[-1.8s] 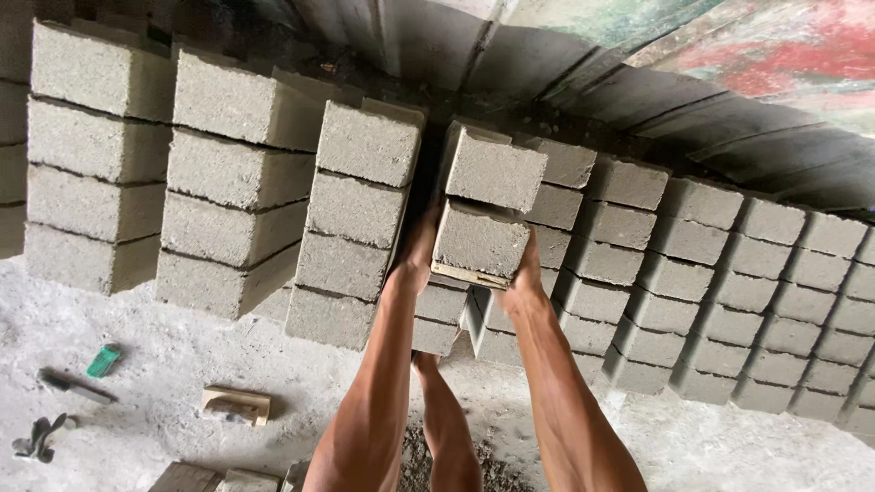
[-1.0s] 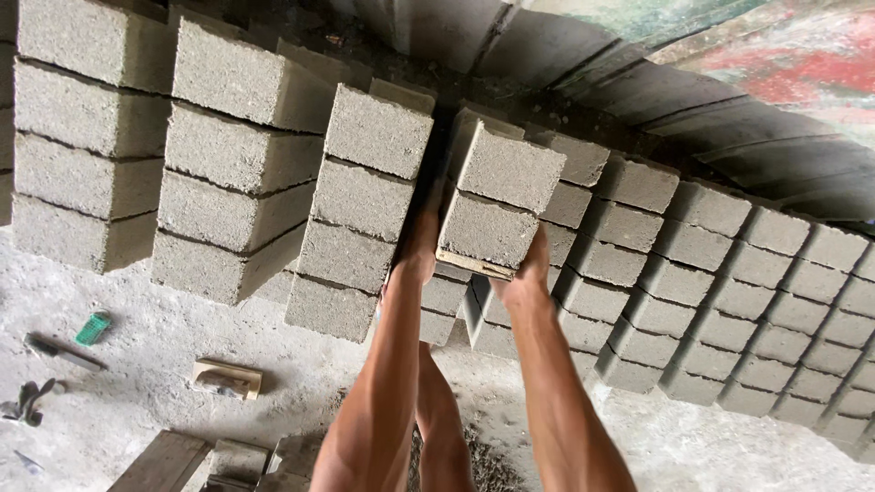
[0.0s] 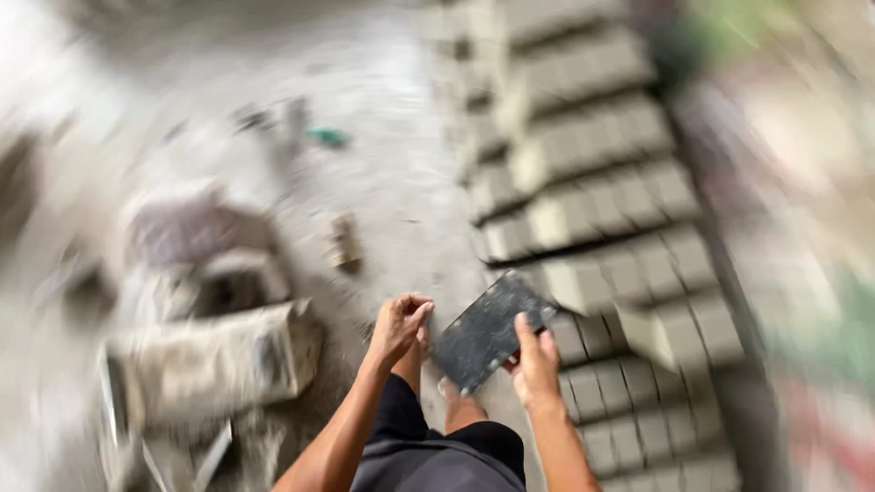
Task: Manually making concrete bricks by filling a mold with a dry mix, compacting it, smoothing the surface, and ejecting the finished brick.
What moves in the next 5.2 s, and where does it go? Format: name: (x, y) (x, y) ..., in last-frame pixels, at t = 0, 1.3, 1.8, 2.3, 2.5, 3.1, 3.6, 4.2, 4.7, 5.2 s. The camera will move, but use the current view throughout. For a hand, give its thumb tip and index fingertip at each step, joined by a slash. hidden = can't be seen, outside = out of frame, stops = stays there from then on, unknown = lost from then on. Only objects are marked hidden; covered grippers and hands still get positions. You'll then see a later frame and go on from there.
black rectangular base plate: (491, 332) (207, 180) (178, 198) (182, 192) (168, 188) (99, 319) (157, 339) (182, 358) stops
left hand: (434, 311)/(434, 309) (173, 226)/(195, 241) (179, 234)/(190, 240) (146, 239)/(167, 264) (114, 253)/(138, 273) (150, 319)/(171, 299) (167, 332)/(192, 337) (190, 353)/(216, 356) (194, 352)/(219, 359) (239, 282)/(243, 275)
right hand: (517, 318)/(520, 322) (181, 174)/(198, 177) (158, 190)/(169, 193) (158, 178)/(172, 182) (135, 176)/(151, 179) (41, 319)/(36, 317) (132, 332)/(122, 341) (164, 353)/(155, 356) (151, 356)/(137, 365) (155, 295)/(158, 290)

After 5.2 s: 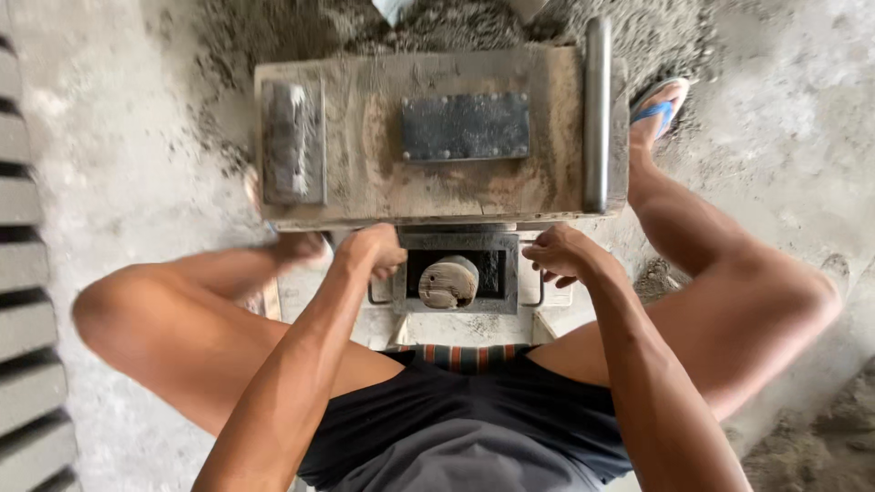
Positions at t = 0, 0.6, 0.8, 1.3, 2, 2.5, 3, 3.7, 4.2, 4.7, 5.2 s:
metal brick mold with handles: (457, 272) (463, 292) (463, 290) (463, 122) (466, 111) stops
metal scraper plate: (392, 10) (392, 10) (392, 10) (392, 10) outside outside outside outside outside outside outside
metal scraper plate: outside outside outside outside outside outside outside outside outside (534, 33) (507, 3)
left hand: (404, 267)/(394, 280) (373, 264)/(380, 279) (358, 275)/(363, 289) (330, 94)/(346, 121) outside outside outside/(349, 7) outside outside (412, 21)/(419, 31) outside
right hand: (525, 256)/(532, 264) (546, 266)/(544, 275) (567, 262)/(562, 277) (597, 87)/(584, 98) outside outside outside outside outside (586, 65)/(579, 53) (570, 11)/(569, 14)

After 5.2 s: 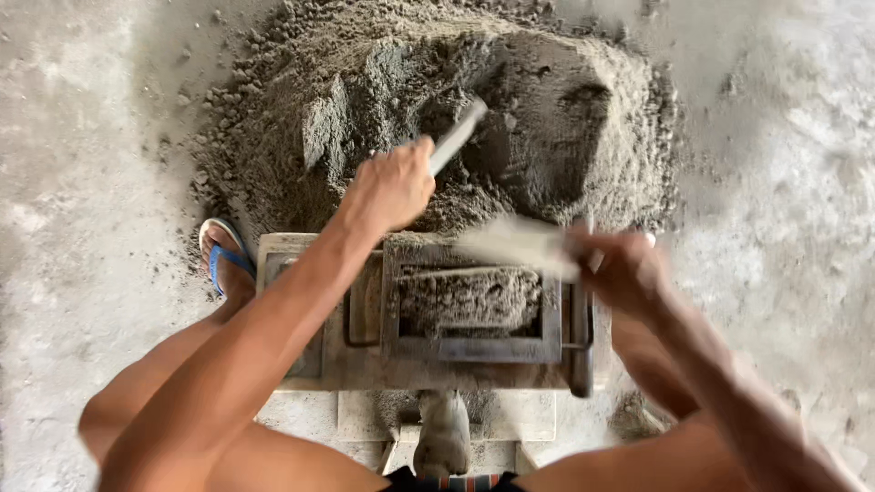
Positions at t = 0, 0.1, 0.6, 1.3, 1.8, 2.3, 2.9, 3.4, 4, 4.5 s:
metal scraper plate: (453, 141) (439, 120) (396, 126) (405, 225) (434, 262) (495, 293) (373, 184) (439, 151) stops
metal scraper plate: (520, 247) (524, 188) (485, 195) (444, 270) (511, 257) (469, 327) (578, 196) (518, 144) stops
wooden tamping block: (244, 437) (244, 437) (244, 437) (244, 437) (244, 437) (244, 437) (244, 437) hidden hidden (219, 442)
left hand: (419, 179)/(425, 166) (419, 156)/(421, 143) (384, 160)/(378, 145) (400, 291)/(391, 268) (448, 336)/(427, 307) (449, 306)/(486, 296) (356, 200)/(355, 184) (357, 221)/(349, 212) (266, 263)/(267, 272) (232, 407)/(191, 402)
right hand: (574, 259)/(573, 258) (558, 194)/(545, 192) (490, 192)/(506, 199) (493, 281)/(470, 277) (523, 319)/(523, 278) (516, 328)/(506, 320) (573, 221)/(576, 234) (590, 219)/(599, 208) (592, 262)/(588, 279) (147, 399)/(165, 387)

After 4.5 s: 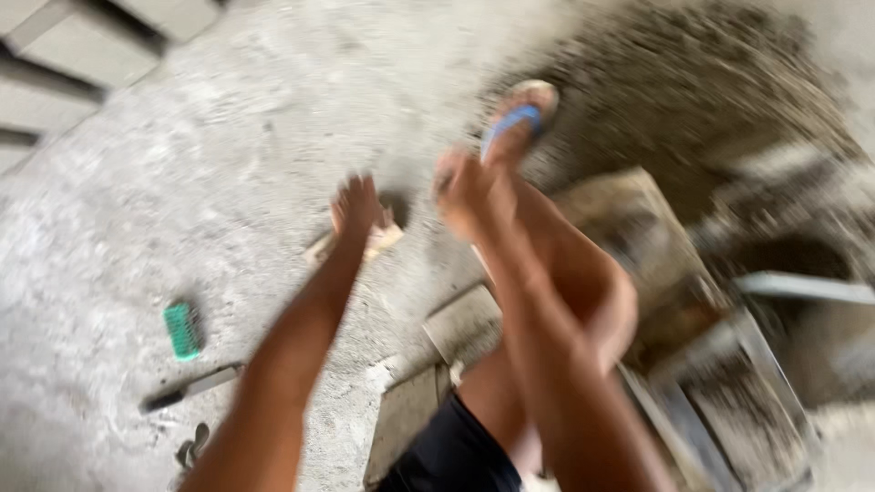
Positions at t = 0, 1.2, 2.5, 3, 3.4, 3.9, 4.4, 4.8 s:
wooden tamping block: (355, 238) outside (795, 476) (756, 429) (748, 421) (751, 420) (740, 421) (757, 428)
steel pipe: hidden (752, 486) outside outside outside outside outside outside
left hand: (391, 227)/(369, 185) outside outside/(837, 440) (684, 415)/(766, 375) (667, 406)/(743, 364) (677, 405)/(750, 367) (677, 412)/(746, 365) (684, 419)/(760, 374)
right hand: (442, 182)/(451, 185) outside outside outside outside outside outside outside

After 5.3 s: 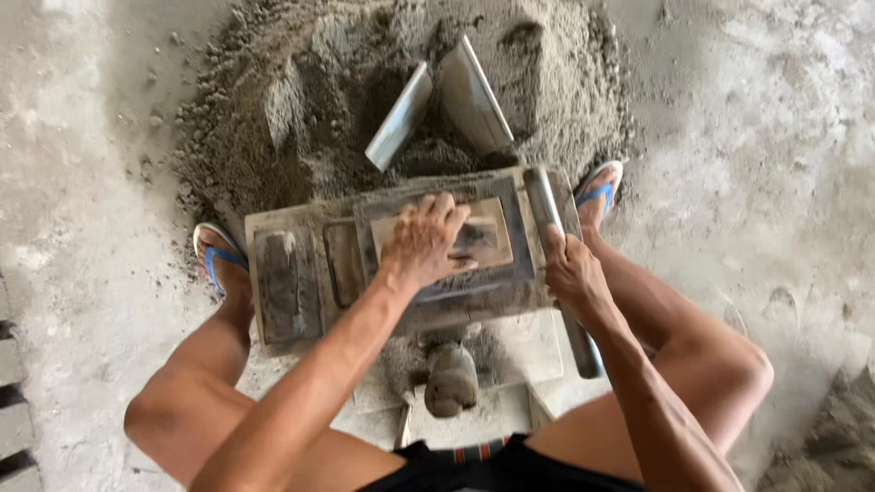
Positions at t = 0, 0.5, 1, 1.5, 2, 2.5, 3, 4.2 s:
wooden tamping block: (448, 241) (457, 235) (80, 324) (221, 371) (251, 374) (302, 379) stops
steel pipe: (562, 271) (537, 198) stops
wide ridged metal scraper: hidden hidden hidden hidden hidden hidden (732, 382) (675, 448)
left hand: (472, 271)/(464, 217) (478, 250)/(468, 213) (143, 329)/(73, 307) (233, 370)/(193, 368) (356, 222)/(345, 193) (481, 278)/(461, 236) (829, 300)/(792, 302) (827, 406)/(801, 388)
right hand: (551, 232)/(551, 268) (523, 239)/(502, 222) (129, 340)/(82, 303) (219, 384)/(211, 362) (425, 245)/(416, 218) (487, 263)/(463, 225) (758, 363)/(786, 376) (668, 451)/(666, 453)

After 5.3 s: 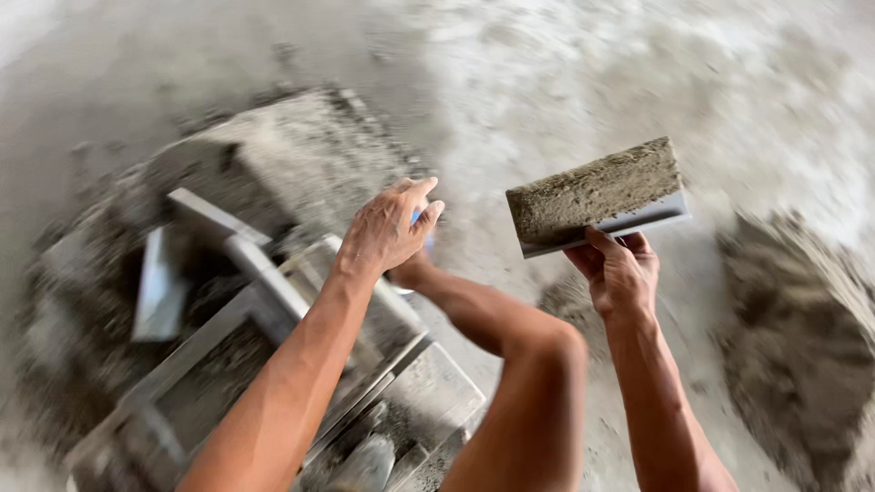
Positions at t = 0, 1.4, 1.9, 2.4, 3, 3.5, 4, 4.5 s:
wide ridged metal scraper: (597, 198) (154, 428) (361, 289) (440, 206) (657, 449) (636, 345) (433, 283) (226, 318)
left hand: (439, 214)/(438, 191) (62, 460)/(76, 414) (227, 381)/(229, 348) (214, 354)/(226, 319) (640, 325)/(624, 312) (556, 271)/(546, 261) (235, 310)/(249, 276) (78, 478)/(64, 442)
right hand: (590, 239)/(610, 238) (165, 430)/(186, 414) (361, 295)/(377, 288) (462, 208)/(481, 204) (655, 461)/(670, 464) (640, 362)/(650, 361) (430, 325)/(457, 297) (234, 317)/(230, 287)

